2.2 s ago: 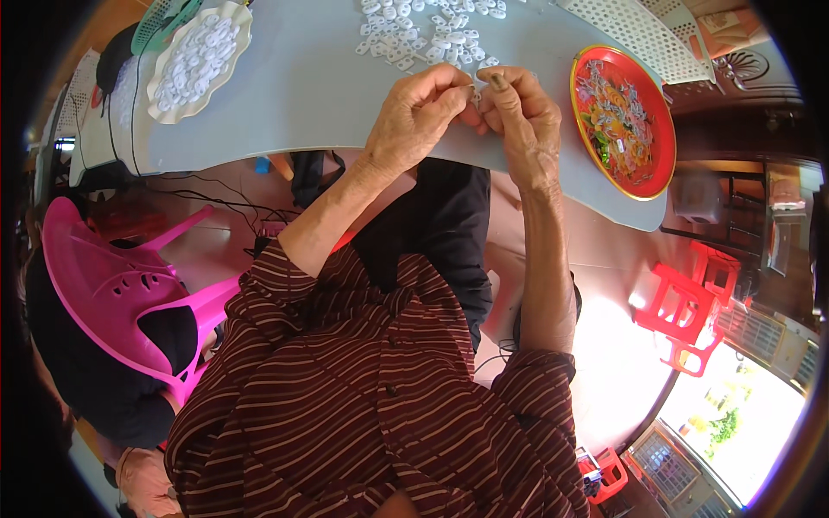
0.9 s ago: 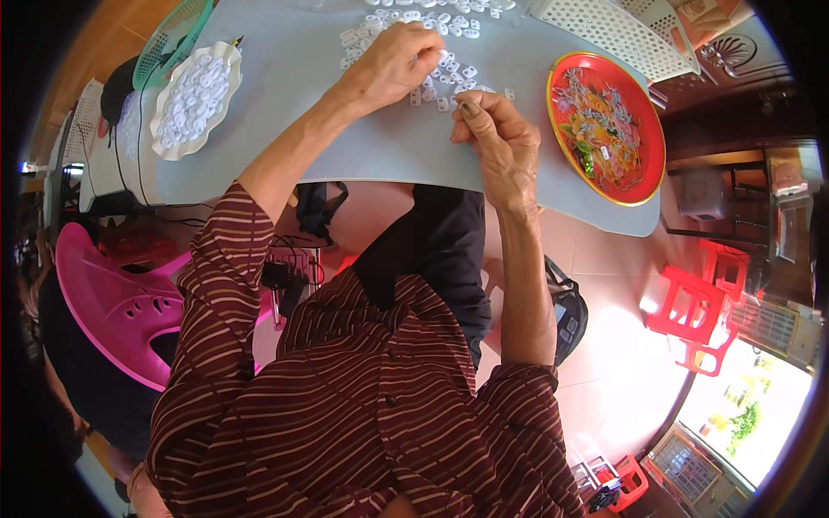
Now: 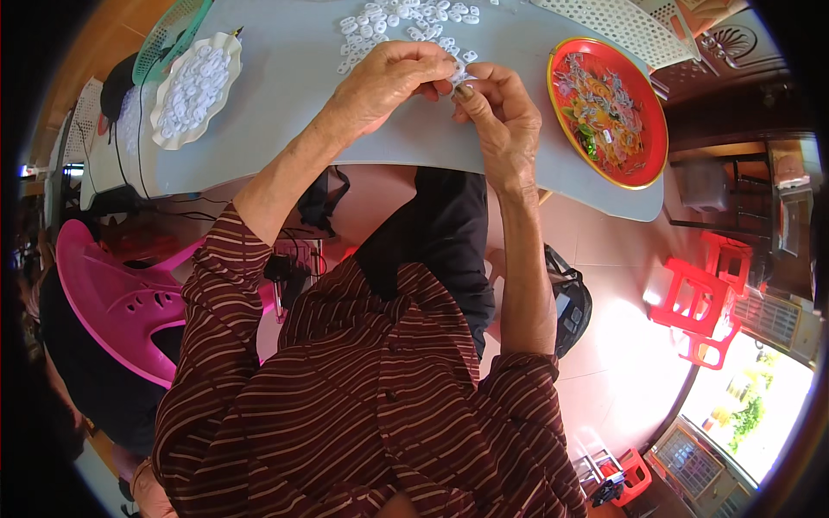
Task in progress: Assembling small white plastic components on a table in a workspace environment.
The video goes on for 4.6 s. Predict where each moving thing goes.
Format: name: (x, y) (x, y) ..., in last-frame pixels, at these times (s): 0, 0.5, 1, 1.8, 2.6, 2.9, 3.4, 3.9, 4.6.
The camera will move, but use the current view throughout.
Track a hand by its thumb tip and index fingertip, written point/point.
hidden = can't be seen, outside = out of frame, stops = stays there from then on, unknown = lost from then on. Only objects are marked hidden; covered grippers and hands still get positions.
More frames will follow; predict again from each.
small white plastic piece with holes: (460, 76) (460, 81) (460, 80) (453, 96) (455, 103) (484, 74) hidden hidden hidden
left hand: (451, 63)/(459, 76) (459, 78)/(441, 87) (447, 79)/(440, 94) (441, 91)/(426, 102) (443, 95)/(433, 104) (445, 88)/(439, 112) (434, 97)/(435, 130) (438, 99)/(435, 130) (441, 104)/(438, 134)
right hand: (460, 88)/(468, 74) (454, 95)/(462, 70) (457, 93)/(464, 74) (440, 110)/(451, 84) (442, 110)/(458, 98) (483, 80)/(488, 70) outside (471, 38)/(470, 30) (503, 13)/(490, 9)

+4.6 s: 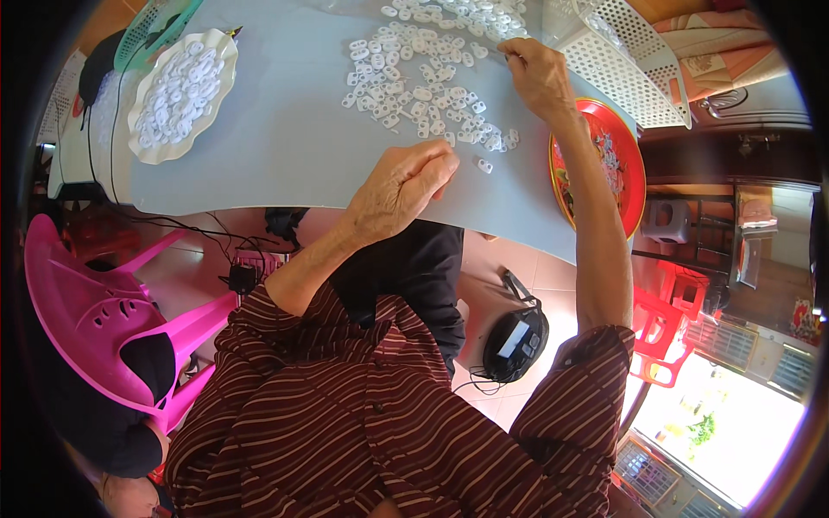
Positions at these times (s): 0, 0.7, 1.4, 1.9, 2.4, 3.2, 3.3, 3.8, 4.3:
small clear plastic piece: hidden hidden hidden hidden (499, 139) (466, 150) (466, 148) (453, 156) (451, 157)
left hand: (448, 158)/(437, 184) (452, 158)/(438, 182) (448, 156)/(437, 180) (422, 120)/(422, 116) (480, 160)/(473, 155) (457, 156)/(462, 145) (461, 154)/(461, 145) (444, 149)/(445, 157) (443, 155)/(442, 160)
right hand: (514, 56)/(500, 48) (502, 57)/(490, 51) (477, 53)/(480, 56) (485, 134)/(488, 131) (513, 168)/(517, 162) (472, 160)/(468, 153) (476, 151)/(468, 145) (480, 148)/(478, 129) (468, 158)/(472, 133)

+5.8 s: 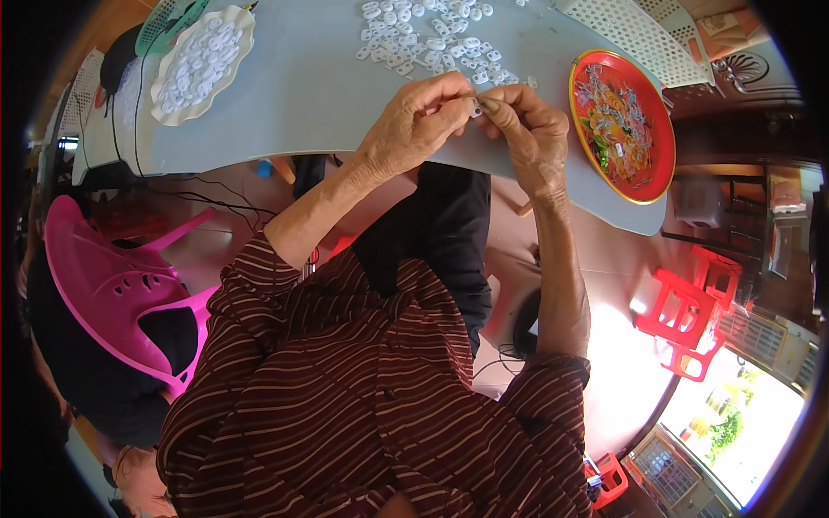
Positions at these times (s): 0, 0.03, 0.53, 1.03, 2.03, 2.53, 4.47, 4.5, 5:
small clear plastic piece: (475, 109) (475, 109) (473, 106) (475, 106) (474, 102) (437, 72) hidden hidden hidden
left hand: (467, 105)/(464, 114) (467, 105)/(464, 114) (466, 107)/(464, 106) (465, 107)/(463, 114) (466, 100)/(462, 108) (426, 69)/(438, 82) (462, 104)/(459, 113) (462, 104)/(460, 113) (470, 110)/(463, 121)
right hand: (484, 100)/(477, 100) (484, 100)/(478, 102) (479, 93)/(477, 107) (479, 92)/(481, 110) (481, 88)/(478, 98) (506, 80)/(499, 86) (482, 99)/(486, 81) (483, 99)/(486, 81) (480, 104)/(479, 109)

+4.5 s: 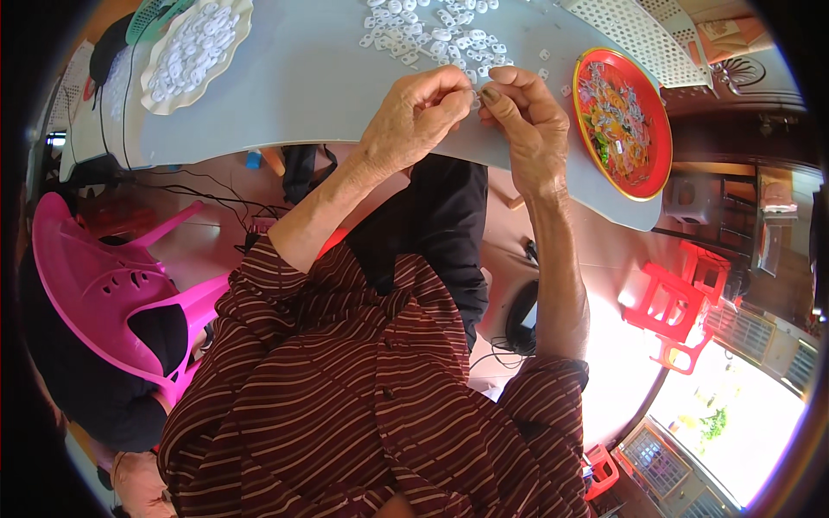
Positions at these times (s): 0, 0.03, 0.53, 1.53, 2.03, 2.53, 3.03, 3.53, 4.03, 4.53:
small clear plastic piece: (475, 100) (475, 100) (478, 109) (478, 101) (491, 91) (491, 88) (487, 90) (489, 91) (488, 88) (487, 84)
left hand: (469, 98)/(465, 107) (469, 99)/(465, 107) (478, 105)/(469, 115) (473, 99)/(468, 106) (461, 52)/(460, 47) (432, 40)/(430, 34) (440, 39)/(432, 31) (423, 39)/(430, 37) (471, 49)/(471, 49) (491, 60)/(490, 75)
right hand: (489, 94)/(493, 77) (489, 94)/(493, 77) (487, 99)/(484, 104) (484, 87)/(481, 103) (496, 86)/(489, 90) stops

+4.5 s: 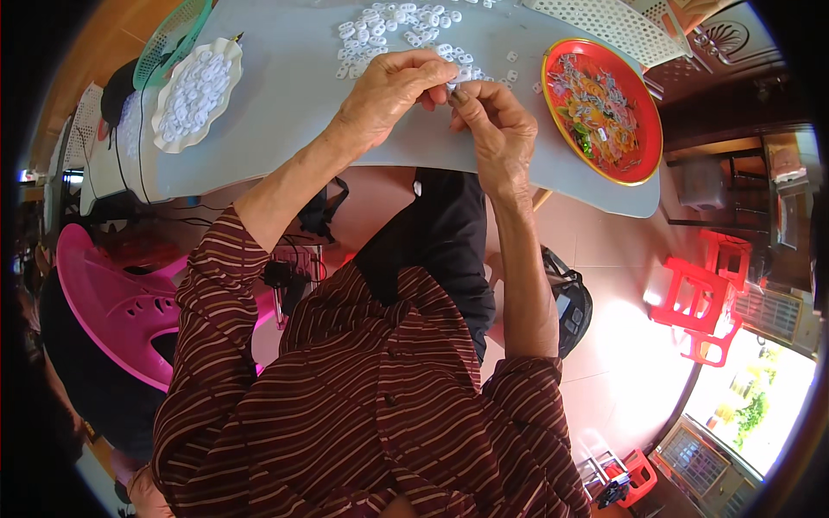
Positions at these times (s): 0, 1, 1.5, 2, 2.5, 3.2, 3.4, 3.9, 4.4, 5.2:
small clear plastic piece: (453, 93) (471, 90) (464, 92) (507, 100) (496, 103) (479, 108) (475, 107) (474, 107) (478, 106) (487, 100)
small white plastic piece with holes: hidden hidden hidden hidden hidden (467, 76) (470, 75) (479, 92) (485, 86) (491, 88)
left hand: (451, 70)/(455, 84) (449, 77)/(453, 80) (444, 90)/(457, 93) (468, 90)/(465, 85) (460, 95)/(469, 86) (464, 79)/(459, 86) (459, 73)/(468, 75) (471, 71)/(474, 77) (474, 77)/(475, 77) (480, 90)/(476, 89)
right hand: (459, 94)/(457, 95) (479, 90)/(472, 86) (468, 90)/(460, 84) (516, 95)/(506, 95) (507, 101)/(499, 100) (486, 105)/(486, 97) (480, 105)/(485, 93) (482, 105)/(492, 90) (486, 103)/(497, 87) (494, 102)/(502, 86)

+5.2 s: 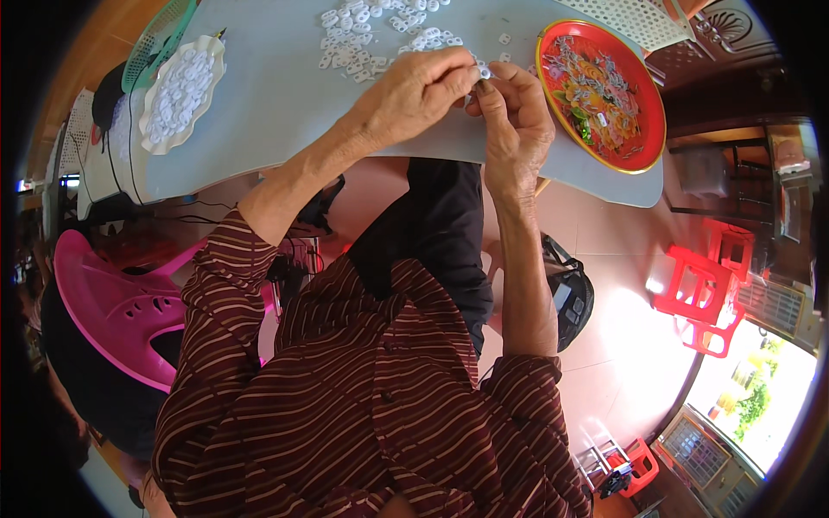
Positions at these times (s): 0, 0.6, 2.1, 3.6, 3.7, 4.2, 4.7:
small white plastic piece with holes: (483, 71) (461, 86) (462, 98) hidden hidden hidden hidden
left hand: (471, 74)/(467, 74) (452, 72)/(448, 80) (455, 96)/(446, 96) (446, 93)/(440, 121) (442, 90)/(439, 116) (372, 54)/(364, 57) (379, 67)/(378, 62)
right hand: (486, 86)/(494, 69) (453, 102)/(467, 70) (455, 104)/(461, 95) (498, 20)/(500, 20) (496, 18)/(500, 16) (477, 94)/(475, 83) (473, 89)/(483, 90)

